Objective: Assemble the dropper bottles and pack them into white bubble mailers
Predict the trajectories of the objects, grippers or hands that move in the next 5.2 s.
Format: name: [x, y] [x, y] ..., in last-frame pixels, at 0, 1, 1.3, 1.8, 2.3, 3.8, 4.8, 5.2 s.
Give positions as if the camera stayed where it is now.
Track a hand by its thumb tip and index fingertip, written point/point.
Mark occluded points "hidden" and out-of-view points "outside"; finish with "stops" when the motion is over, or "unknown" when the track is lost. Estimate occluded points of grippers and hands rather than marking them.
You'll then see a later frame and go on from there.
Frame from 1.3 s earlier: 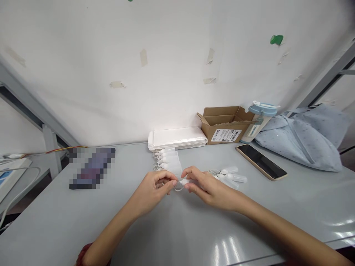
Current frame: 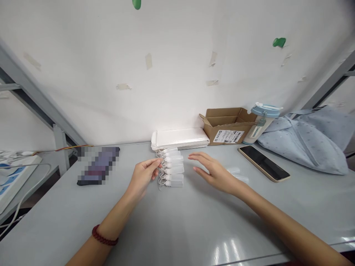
small translucent dropper bottle: hidden [214, 182] [202, 183] [197, 197] [199, 199] [200, 193] [184, 166] [173, 151]
left hand: [163, 160]/[164, 162] [158, 158]/[159, 158] [185, 175]/[185, 171] [183, 175]/[183, 187] [187, 179]/[188, 184] [185, 180]/[186, 188] [171, 164]/[171, 169] [164, 150]/[161, 159]
right hand: [196, 168]/[187, 159] [212, 181]/[219, 184] [198, 182]/[200, 184] [193, 196]/[197, 199] [196, 199]/[205, 201] [193, 190]/[202, 196] [192, 168]/[188, 166] [182, 148]/[181, 153]

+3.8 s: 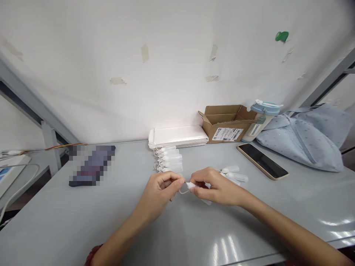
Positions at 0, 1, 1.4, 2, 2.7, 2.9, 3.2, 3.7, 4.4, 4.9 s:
small translucent dropper bottle: [200, 193] [183, 165] [171, 150] stops
small translucent dropper bottle: [231, 169] [231, 169] [231, 169] [231, 169] [231, 169] [231, 169] [231, 169] [216, 157] [195, 165] [194, 169]
left hand: [184, 180]/[185, 188] [169, 163]/[169, 169] [162, 149]/[159, 158] [162, 152]/[160, 159] [154, 152]/[156, 154] [153, 153]/[154, 156] [163, 163]/[165, 162] [167, 167]/[169, 166] [179, 173]/[180, 180] [177, 168]/[176, 181]
right hand: [192, 190]/[201, 196] [191, 168]/[187, 165] [180, 147]/[179, 152] [179, 149]/[179, 153] [183, 146]/[182, 146] [201, 149]/[201, 151] [227, 166]/[226, 163] [213, 161]/[213, 162] [197, 163]/[191, 165] [197, 167]/[190, 170]

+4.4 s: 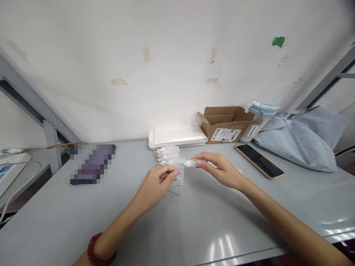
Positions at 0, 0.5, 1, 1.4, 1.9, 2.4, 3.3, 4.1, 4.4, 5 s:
small translucent dropper bottle: [194, 163] [193, 167] [193, 168] [190, 171] [184, 169] [182, 159] [169, 146] stops
small translucent dropper bottle: [234, 173] [234, 173] [234, 173] [234, 173] [234, 173] [234, 173] [234, 173] [234, 173] [234, 173] [212, 170]
small translucent dropper bottle: [229, 178] [229, 178] [229, 178] [229, 178] [229, 178] [229, 178] [229, 178] [229, 178] [229, 178] [208, 177]
left hand: [178, 172]/[179, 179] [177, 166]/[176, 179] [176, 166]/[175, 179] [179, 171]/[176, 183] [172, 165]/[173, 177] [172, 162]/[171, 167] [159, 148]/[159, 150] [155, 151]/[158, 150] [169, 162]/[174, 161] [170, 163]/[175, 164]
right hand: [197, 161]/[191, 164] [196, 165]/[189, 168] [195, 166]/[189, 169] [192, 170]/[185, 170] [189, 170]/[182, 168] [186, 160]/[183, 156] [176, 144]/[172, 144] [200, 149]/[197, 149] [223, 171]/[224, 167] [207, 181]/[206, 172]

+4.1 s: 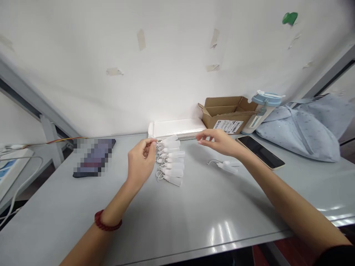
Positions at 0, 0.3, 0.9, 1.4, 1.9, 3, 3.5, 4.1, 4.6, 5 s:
small translucent dropper bottle: [233, 163] [233, 163] [211, 164] [206, 163] [200, 164] [201, 172] [198, 174] [195, 173] [177, 152] [175, 154]
small translucent dropper bottle: [228, 168] [228, 168] [208, 170] [202, 169] [200, 176] stops
left hand: [155, 145]/[158, 144] [169, 155]/[174, 154] [170, 157]/[175, 157] [170, 159]/[174, 158] [181, 157]/[184, 157] [186, 170]/[189, 180] [185, 175]/[187, 184] [184, 171]/[183, 179] [164, 151]/[161, 161] [165, 150]/[162, 159]
right hand: [201, 142]/[197, 142] [224, 164]/[225, 160] [207, 174]/[207, 165] [198, 170]/[207, 169] [193, 162]/[195, 174] [191, 172]/[198, 181] [188, 177]/[194, 185] [187, 174]/[192, 184] [195, 154]/[190, 149] [191, 161]/[182, 152]

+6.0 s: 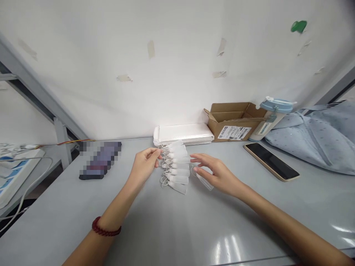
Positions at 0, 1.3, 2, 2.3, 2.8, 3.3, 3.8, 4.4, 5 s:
small translucent dropper bottle: [205, 181] [206, 165] [202, 175] [202, 175] [206, 175] [203, 174] [201, 171] [197, 172] [198, 169]
left hand: [163, 150]/[163, 153] [176, 158]/[177, 160] [185, 162]/[185, 171] [185, 163]/[187, 170] [186, 163]/[187, 170] [186, 166]/[188, 174] [186, 164]/[185, 169] [188, 168]/[187, 176] [184, 162]/[180, 178]
right hand: [196, 167]/[188, 156] [201, 164]/[203, 167] [197, 177]/[199, 176] [197, 177]/[200, 177] [198, 176]/[200, 176] [197, 176]/[198, 175] [196, 175]/[195, 169] [196, 174]/[194, 173] [195, 172]/[192, 170]

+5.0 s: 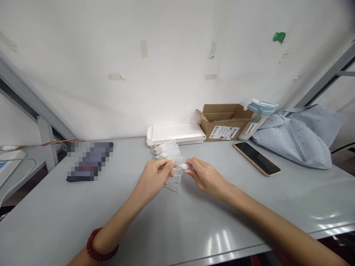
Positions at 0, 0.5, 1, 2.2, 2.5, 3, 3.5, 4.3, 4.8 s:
small translucent dropper bottle: [190, 167] [189, 170] [175, 162] [173, 159] [173, 159] [173, 159] [173, 159] [173, 159] hidden
white bubble mailer: [176, 132] [176, 132] [176, 132] [176, 132] [176, 132] [176, 132] [174, 131] [172, 127] [187, 140]
left hand: [177, 161]/[173, 176] [178, 166]/[174, 177] [164, 160]/[156, 170] [150, 156]/[144, 167] [150, 155]/[143, 167] [151, 155]/[143, 166] [150, 152]/[142, 164] [147, 143]/[151, 151] [156, 146]/[159, 148]
right hand: [187, 171]/[185, 169] [185, 174]/[184, 170] [188, 169]/[184, 163] [190, 139]/[188, 136] [190, 136]/[189, 134] [192, 134]/[191, 136] [187, 134]/[187, 134] [191, 130]/[187, 134] [210, 143]/[205, 141]

